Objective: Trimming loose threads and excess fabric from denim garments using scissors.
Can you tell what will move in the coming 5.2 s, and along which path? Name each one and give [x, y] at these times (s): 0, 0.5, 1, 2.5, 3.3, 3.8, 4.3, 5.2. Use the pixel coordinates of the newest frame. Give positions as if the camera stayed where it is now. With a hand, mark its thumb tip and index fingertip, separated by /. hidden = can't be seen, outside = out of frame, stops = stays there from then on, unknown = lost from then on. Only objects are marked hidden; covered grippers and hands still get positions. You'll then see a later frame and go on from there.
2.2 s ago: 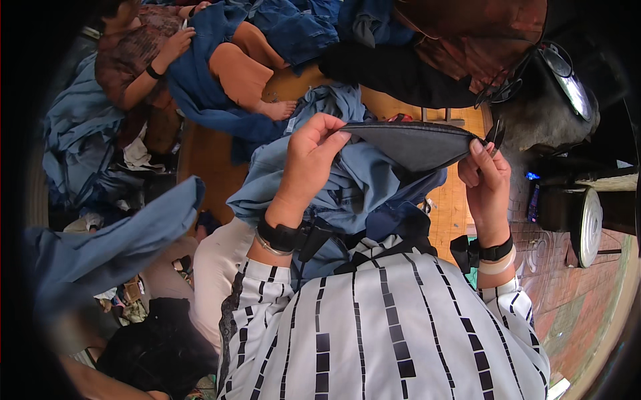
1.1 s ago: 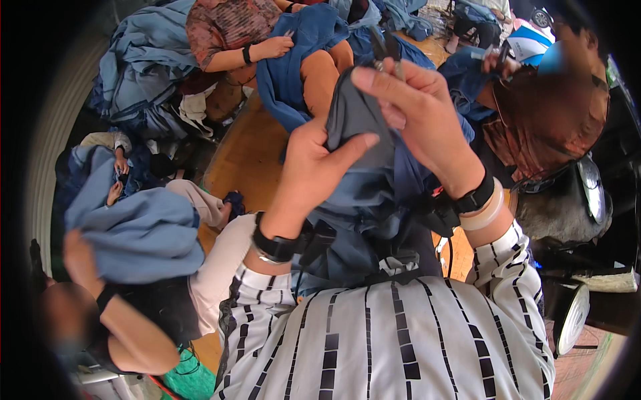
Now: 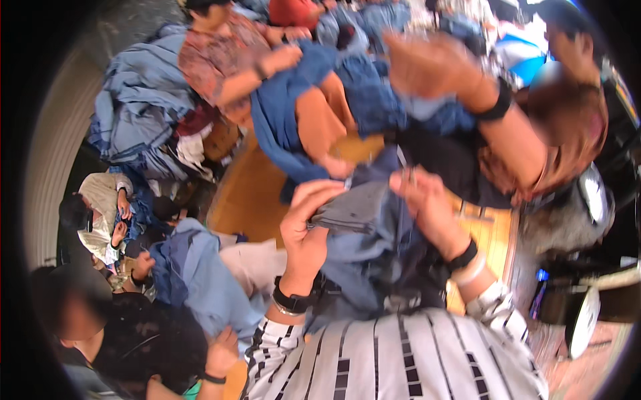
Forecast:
light blue jeans with gray pocket lining: [363, 240] [370, 243] [365, 249] [368, 264] [366, 279] [365, 265] [361, 257] [365, 259]
small metal thread snips: [405, 165] [414, 169] [422, 179] [414, 247] [425, 247] hidden hidden [388, 220]
left hand: [337, 211]/[341, 192] [345, 285]/[367, 270] [347, 304]/[366, 295] [368, 231]/[374, 223] [348, 241]/[351, 219] [338, 247]/[344, 239] stops
right hand: [396, 179]/[394, 184] [405, 176]/[413, 190] [413, 182]/[419, 193] [391, 268]/[399, 232] [410, 260]/[416, 262] [376, 223]/[380, 238] stops

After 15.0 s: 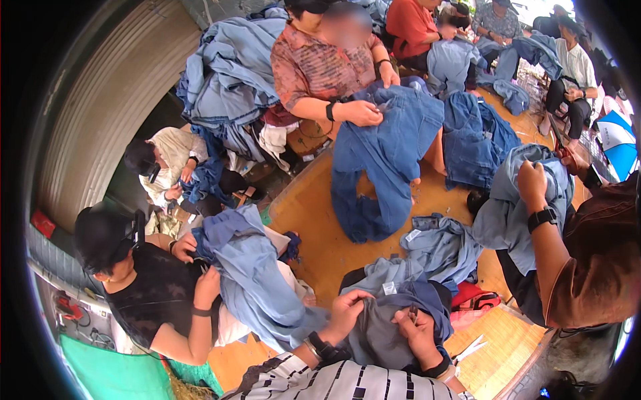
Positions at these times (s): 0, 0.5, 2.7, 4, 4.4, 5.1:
light blue jeans with gray pocket lining: [389, 318] [374, 313] [370, 345] [381, 328] [362, 343] [377, 336]
small metal thread snips: [413, 315] [397, 318] [429, 305] [475, 287] [439, 344] [408, 361]
left hand: [366, 300]/[372, 298] [347, 316]/[353, 310] [353, 329]/[358, 322] [292, 332]/[298, 329] [323, 342]/[327, 336] [362, 355]/[368, 347]
right hand: [399, 315]/[396, 323] [380, 318]/[379, 325] [408, 312]/[403, 309] [477, 296]/[476, 290] [426, 336]/[426, 328] [394, 359]/[399, 352]

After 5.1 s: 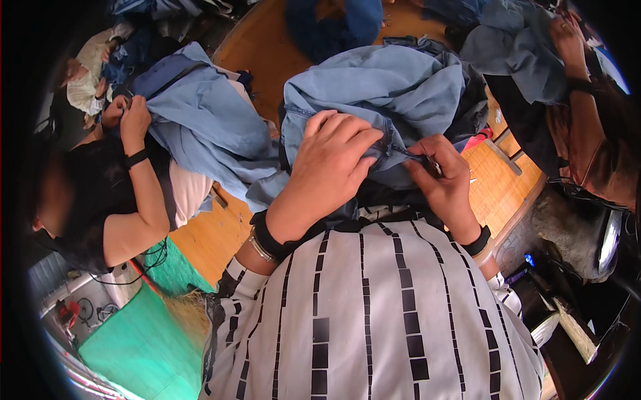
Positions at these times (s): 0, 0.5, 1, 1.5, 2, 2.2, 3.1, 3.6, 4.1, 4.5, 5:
light blue jeans with gray pocket lining: [386, 125] [386, 118] [376, 121] [368, 116] [362, 115] [365, 113] [351, 121] [337, 151] [342, 145] [338, 145] [312, 154]
small metal thread snips: [433, 165] [439, 146] [432, 167] [404, 168] [387, 165] [377, 128] [385, 114] [344, 106] [407, 74] [448, 72] [525, 87]
left hand: [370, 156]/[377, 139] [359, 133]/[359, 128] [337, 146]/[337, 140] [349, 176]/[334, 159] [347, 175]/[340, 172] [346, 167]/[340, 165] [282, 137]/[283, 139] [287, 157]/[287, 155] [296, 135]/[293, 135] [277, 127]/[281, 126] [220, 120]/[218, 109]
right hand: [411, 163]/[418, 151] [412, 150]/[419, 143] [404, 165]/[410, 160] [380, 177]/[383, 173] [363, 166]/[368, 162] [356, 127]/[368, 131] [361, 112]/[376, 118] [337, 103]/[322, 80] [386, 89]/[378, 79] [433, 87]/[415, 75] [512, 121]/[497, 120]

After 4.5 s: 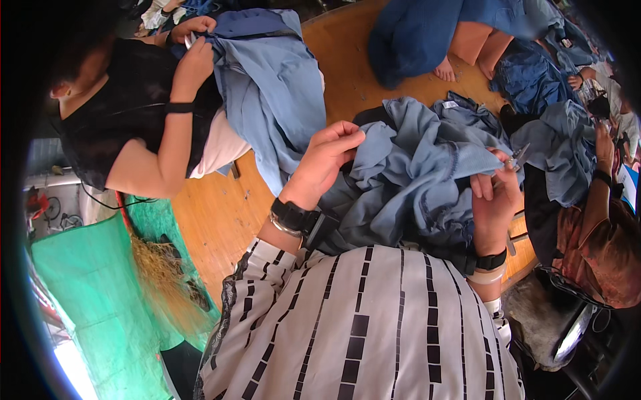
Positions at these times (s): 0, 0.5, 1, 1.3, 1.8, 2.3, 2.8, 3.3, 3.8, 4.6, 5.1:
light blue jeans with gray pocket lining: [411, 175] [448, 186] [401, 184] [396, 189] [403, 181] [401, 182] [397, 178] [414, 189] [426, 196] [449, 199] [439, 162]
small metal thread snips: [517, 160] [573, 202] [474, 189] [441, 162] [465, 167] [461, 173] [464, 201] [479, 243] [493, 249] [560, 236] [478, 257]
left hand: [362, 133]/[363, 134] [396, 115]/[394, 103] [383, 128]/[380, 123] [395, 146]/[391, 138] [389, 146]/[390, 138] [388, 137]/[390, 130] [349, 153]/[349, 134] [378, 217]/[363, 215] [392, 180]/[398, 162] [420, 114]/[429, 121] [391, 66]/[407, 68]
right hand: [502, 166]/[492, 150] [558, 218]/[549, 214] [456, 180]/[451, 176] [414, 169]/[412, 172] [443, 179]/[444, 184] [438, 183]/[440, 190] [445, 210]/[453, 216] [464, 248]/[462, 249] [477, 254]/[475, 252] [549, 230]/[538, 221] [465, 234]/[471, 241]

